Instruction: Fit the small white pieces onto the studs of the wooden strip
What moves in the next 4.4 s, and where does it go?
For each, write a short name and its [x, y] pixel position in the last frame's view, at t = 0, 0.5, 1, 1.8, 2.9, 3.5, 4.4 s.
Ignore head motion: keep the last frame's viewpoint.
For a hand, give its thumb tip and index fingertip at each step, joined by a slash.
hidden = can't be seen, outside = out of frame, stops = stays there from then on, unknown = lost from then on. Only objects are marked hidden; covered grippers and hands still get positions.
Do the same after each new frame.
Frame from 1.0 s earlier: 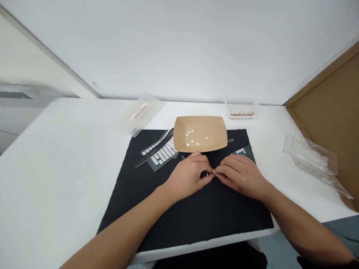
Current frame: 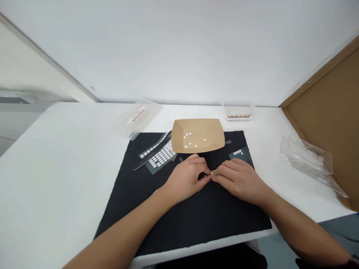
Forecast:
wooden strip with metal studs: hidden [209, 175] [217, 173] [218, 173] [218, 172] [218, 173] [215, 173]
left hand: [211, 175]/[210, 177] [211, 175]/[210, 178] [212, 174]/[214, 174] [213, 174]/[213, 178] [212, 174]/[214, 175] [213, 176]/[215, 172] [218, 174]/[218, 174]
right hand: [216, 176]/[218, 181] [216, 178]/[216, 175] [235, 159]/[231, 158] [243, 154]/[242, 148] [245, 152]/[243, 155] [245, 150]/[244, 153] [224, 172]/[224, 174]

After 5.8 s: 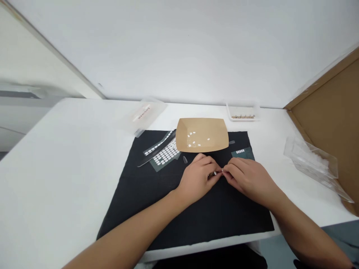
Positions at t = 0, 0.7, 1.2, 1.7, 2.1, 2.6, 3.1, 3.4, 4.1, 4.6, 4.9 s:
right hand: [226, 171]/[228, 175] [226, 171]/[228, 174] [226, 172]/[227, 174] [226, 172]/[227, 173] [226, 175]/[228, 176] [225, 173]/[228, 171] [224, 173]/[227, 172] [224, 173]/[227, 172] [229, 169]/[230, 170] [249, 152]/[247, 153] [240, 154]/[239, 153]

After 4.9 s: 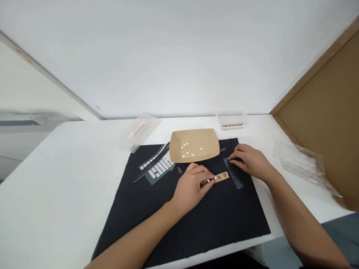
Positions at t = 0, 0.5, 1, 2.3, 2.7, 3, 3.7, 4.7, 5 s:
small white piece: hidden hidden hidden hidden hidden hidden hidden [225, 164] [222, 173]
right hand: [233, 160]/[231, 159] [231, 158]/[231, 159] [235, 160]/[232, 157] [232, 158]/[233, 162] [231, 157]/[232, 161] [232, 157]/[232, 160] [231, 158]/[231, 160] [229, 164]/[229, 166] [225, 175]/[225, 177]

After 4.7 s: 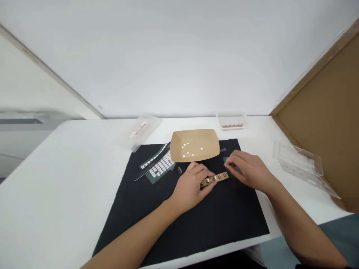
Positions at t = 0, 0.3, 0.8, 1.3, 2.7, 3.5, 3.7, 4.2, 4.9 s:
small white piece: [225, 164] [222, 173] [221, 174] [221, 174] [219, 176] [220, 176] [221, 175] [221, 175] hidden
right hand: [229, 164]/[228, 166] [225, 175]/[225, 177] [224, 175]/[225, 177] [224, 175]/[225, 177] [223, 177]/[225, 178] [222, 179]/[222, 177] [223, 177]/[222, 176] [222, 178]/[224, 178] [234, 160]/[232, 158]

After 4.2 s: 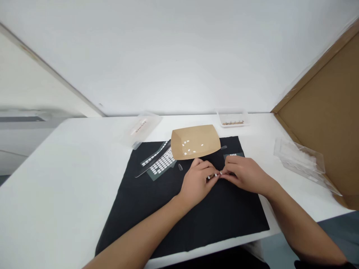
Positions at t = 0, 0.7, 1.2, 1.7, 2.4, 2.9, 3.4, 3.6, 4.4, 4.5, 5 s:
small white piece: hidden hidden hidden hidden hidden hidden hidden [229, 160] [227, 168] stops
right hand: [222, 175]/[225, 176] [235, 158]/[233, 156] [233, 154]/[235, 158] [232, 155]/[234, 159] [233, 155]/[233, 158] [232, 155]/[233, 158] [234, 155]/[234, 156] [233, 160]/[233, 161] [230, 168]/[231, 170] stops

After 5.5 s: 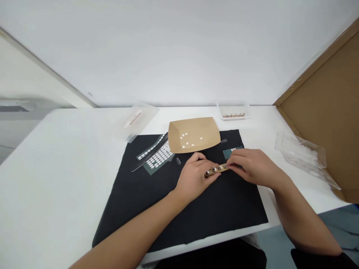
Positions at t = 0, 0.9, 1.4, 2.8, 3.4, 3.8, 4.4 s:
right hand: [230, 166]/[229, 168] [228, 166]/[231, 167] [227, 166]/[233, 169] [235, 149]/[234, 151] stops

